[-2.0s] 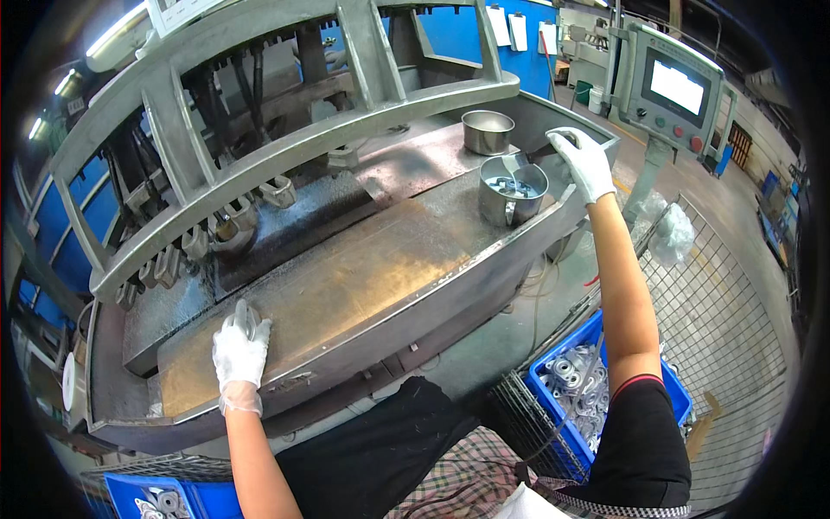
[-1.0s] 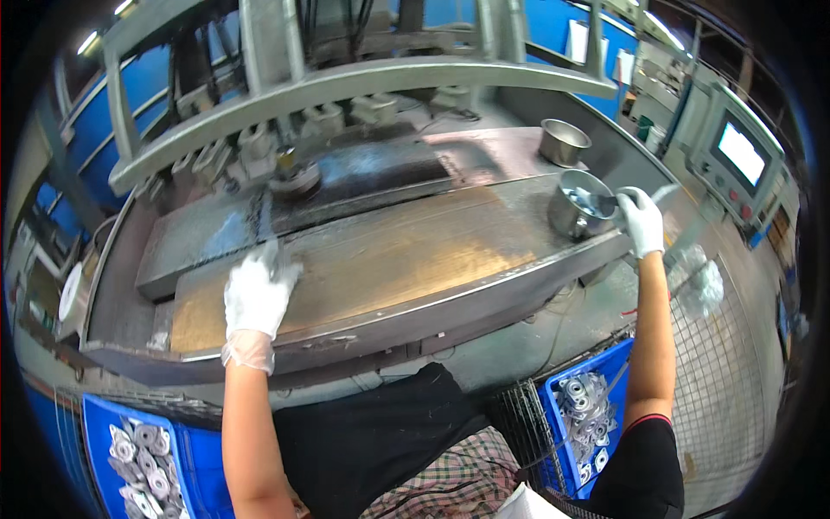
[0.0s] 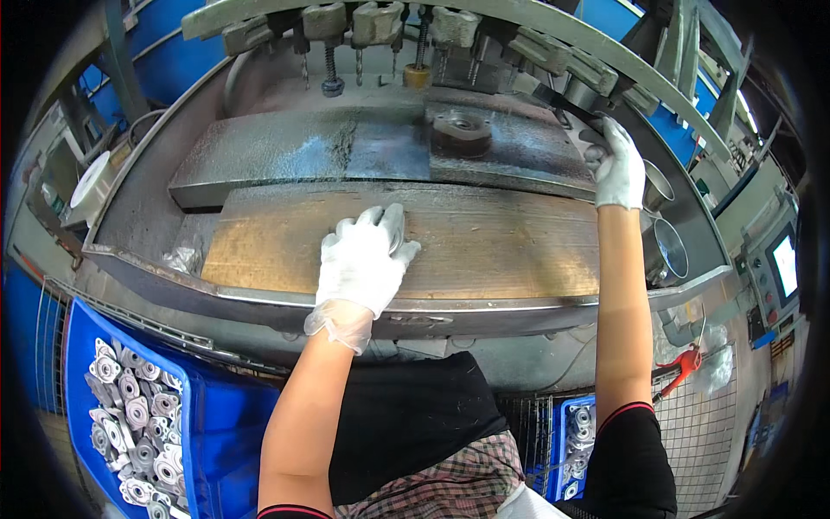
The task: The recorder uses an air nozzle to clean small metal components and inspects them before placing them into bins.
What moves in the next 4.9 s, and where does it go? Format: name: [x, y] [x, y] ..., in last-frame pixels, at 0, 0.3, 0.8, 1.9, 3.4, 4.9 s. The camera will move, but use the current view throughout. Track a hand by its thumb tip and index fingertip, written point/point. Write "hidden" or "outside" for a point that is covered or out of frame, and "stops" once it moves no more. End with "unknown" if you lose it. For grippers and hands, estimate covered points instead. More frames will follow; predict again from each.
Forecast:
red air blow gun: [682, 365] [682, 365] [682, 365] [682, 365] [682, 365] [530, 377]
dark-handled brush: [550, 97] [525, 84] hidden [372, 135] [667, 259] hidden
cast metal flange part: [393, 228] [402, 226] [404, 225] [402, 231] [404, 198] [378, 372]
left hand: [411, 250]/[393, 215] [417, 247]/[399, 216] [417, 243]/[398, 227] [414, 244]/[394, 219] [421, 228]/[408, 182] [359, 359]/[381, 356]
right hand: [608, 122]/[599, 117] [565, 102]/[559, 94] [516, 109]/[518, 114] [384, 133]/[396, 136] [704, 295]/[708, 279] [538, 395]/[530, 384]

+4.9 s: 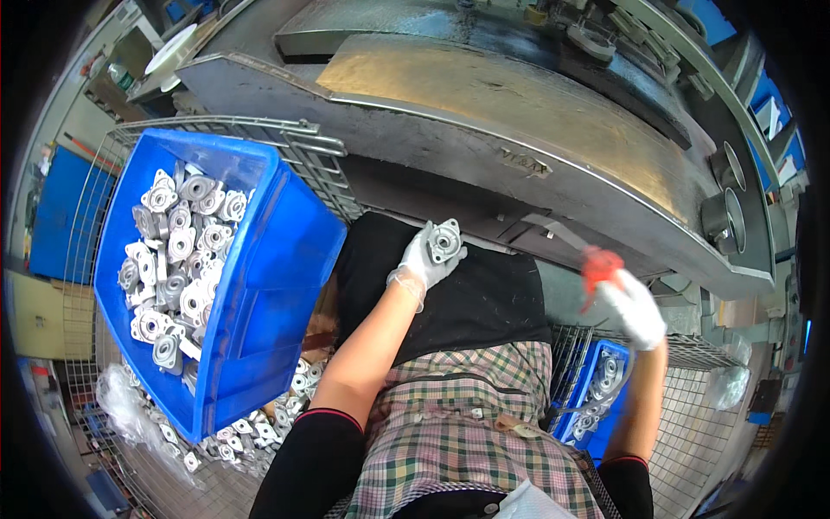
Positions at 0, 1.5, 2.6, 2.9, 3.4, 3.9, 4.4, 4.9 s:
red air blow gun: [598, 267] [495, 268] [480, 263] [488, 246] [487, 237] [500, 245] stops
right hand: [602, 287]/[594, 279] [503, 282]/[515, 274] [487, 277]/[499, 268] [494, 258]/[507, 255] [494, 248]/[505, 248] [506, 257]/[516, 256] [505, 258]/[515, 257] [499, 255]/[510, 254]

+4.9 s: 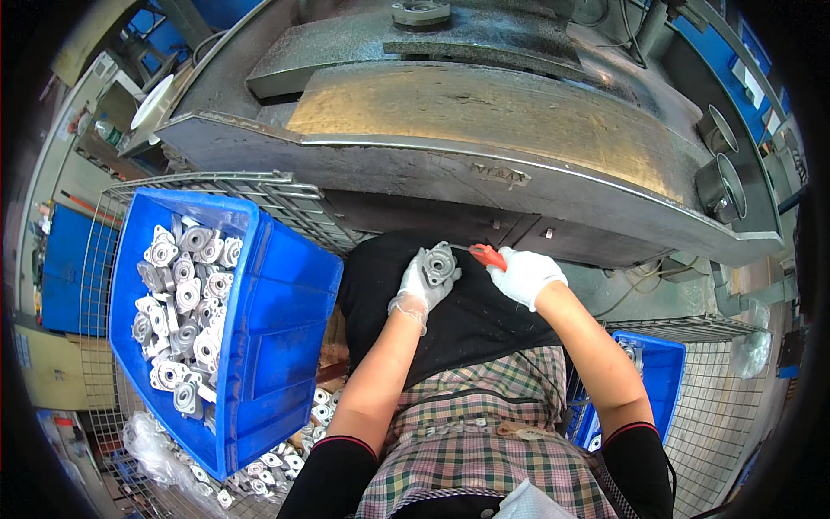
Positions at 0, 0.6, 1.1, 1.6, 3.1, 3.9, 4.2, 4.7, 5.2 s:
red air blow gun: [488, 257] [477, 277] [486, 285] [497, 287] [733, 315] stops
cast metal flange part: [440, 263] [439, 262] [440, 262] [439, 262] [631, 349] hidden hidden hidden hidden
cast metal flange part: [421, 12] [421, 12] [421, 12] [421, 12] [421, 12] [421, 12] [421, 12] [412, 13] [476, 23]
cast metal flange part: hidden hidden hidden hidden hidden [158, 268] [161, 280] [149, 275] [261, 72]
left hand: [421, 248]/[442, 245] [421, 249]/[439, 243] [419, 249]/[443, 244] [423, 247]/[442, 244] [524, 275]/[519, 268] [186, 275]/[174, 278] [181, 293]/[171, 290] [156, 287]/[145, 282] [245, 101]/[235, 84]
right hand: [494, 268]/[506, 264] [485, 290]/[497, 280] [495, 298]/[507, 288] [507, 302]/[520, 294] [628, 350]/[632, 343] [648, 213]/[637, 199] [561, 106]/[552, 94] [430, 21]/[434, 14] [502, 48]/[500, 40]

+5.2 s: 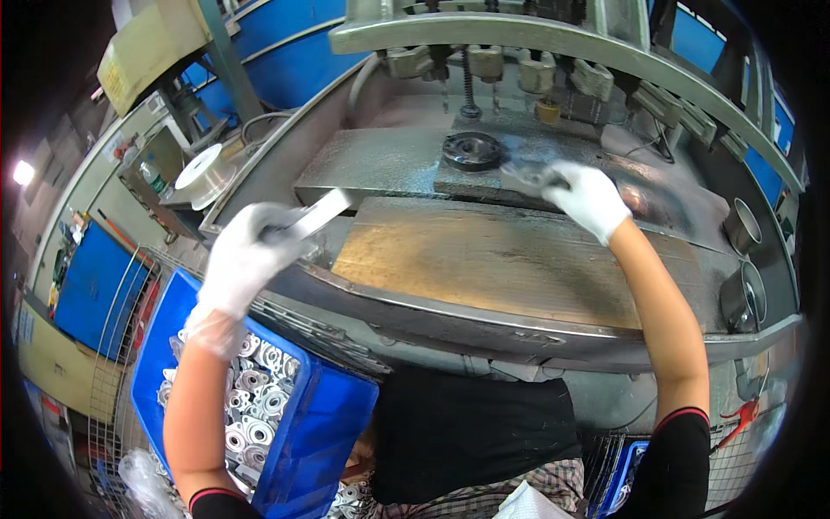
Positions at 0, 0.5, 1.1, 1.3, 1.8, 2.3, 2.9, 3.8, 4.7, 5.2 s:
red air blow gun: [744, 414] [744, 414] [744, 414] [744, 414] [744, 414] [744, 414] [752, 396] [517, 406] [512, 406] [498, 385]
cast metal flange part: [529, 176] [627, 273] [632, 278] [632, 284] [623, 316] [522, 397] [456, 379] stops
cast metal flange part: [315, 215] [474, 142] [479, 149] stops
left hand: [299, 246]/[288, 221] [460, 151]/[460, 141] [473, 160]/[461, 143] [534, 258]/[533, 228] [551, 371]/[554, 341] [484, 367]/[518, 358] [435, 357]/[452, 359] [436, 357]/[451, 362] [435, 355]/[450, 357] [463, 382]/[461, 362]
right hand: [550, 195]/[548, 184] [627, 305]/[632, 295] [627, 303]/[629, 292] [627, 302]/[629, 290] [617, 326]/[621, 313] [669, 383]/[678, 367] [743, 407]/[745, 402] [517, 418]/[527, 417] [512, 418]/[522, 417] [498, 398]/[507, 397]

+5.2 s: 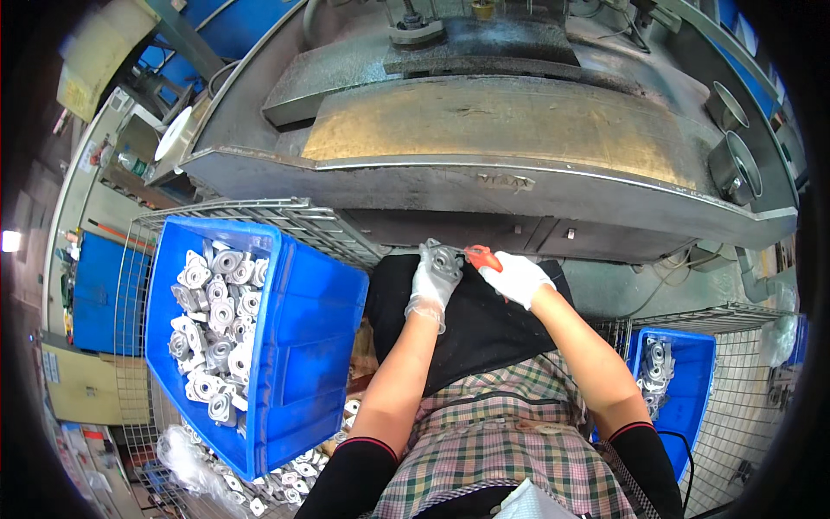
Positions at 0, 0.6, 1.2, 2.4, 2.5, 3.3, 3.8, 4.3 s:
red air blow gun: [481, 258] [478, 254] [479, 254] [503, 283] [502, 283] [575, 276] [757, 294] [758, 300]
cast metal flange part: [442, 261] [436, 261] [437, 261] [441, 259] [441, 259] [468, 270] [450, 79] [465, 58]
left hand: [453, 270]/[448, 250] [420, 251]/[430, 238] [415, 247]/[433, 239] [416, 244]/[434, 241] [416, 244]/[435, 241] [451, 245]/[473, 248] [463, 92]/[438, 55] [479, 71]/[459, 35]
right hand: [484, 271]/[495, 272] [480, 266]/[492, 266] [481, 266]/[493, 264] [509, 295]/[523, 293] [509, 295]/[523, 292] [572, 298]/[581, 279] [746, 294]/[754, 294] [740, 207]/[755, 194]

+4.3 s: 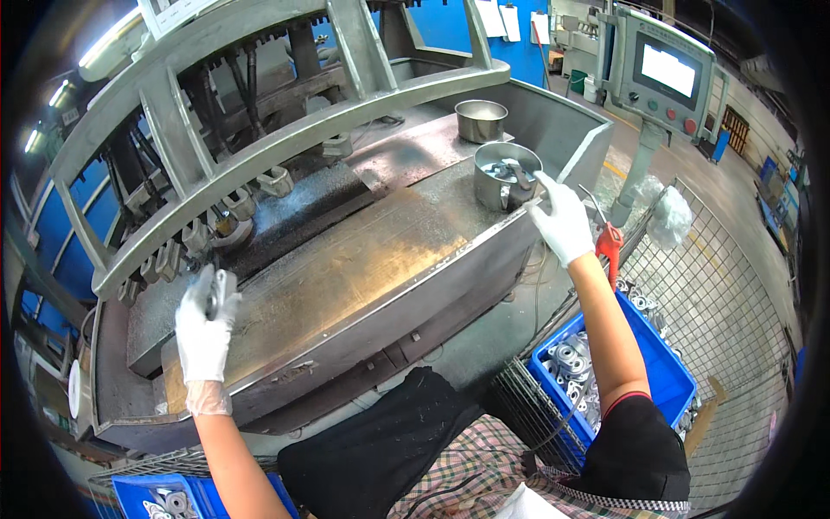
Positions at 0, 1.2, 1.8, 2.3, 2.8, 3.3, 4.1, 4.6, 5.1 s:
dark-handled brush: [517, 171] [513, 147] [526, 169] [344, 140] [304, 138] [266, 162] hidden hidden [189, 260]
cast metal flange part: [220, 292] [259, 324] [265, 320] [266, 322] [265, 322] [267, 321] stops
left hand: [233, 298]/[209, 273] [274, 334]/[252, 306] [280, 331]/[257, 306] [279, 331]/[256, 308] [278, 331]/[256, 309] [279, 330]/[258, 307] [281, 328]/[263, 308] stops
right hand: [531, 205]/[539, 178] [534, 147]/[535, 140] [545, 159]/[547, 156] [383, 120]/[380, 119] [356, 117]/[350, 116] [300, 143]/[300, 142] [252, 204]/[264, 197] [232, 228]/[243, 230] [198, 253]/[207, 246]

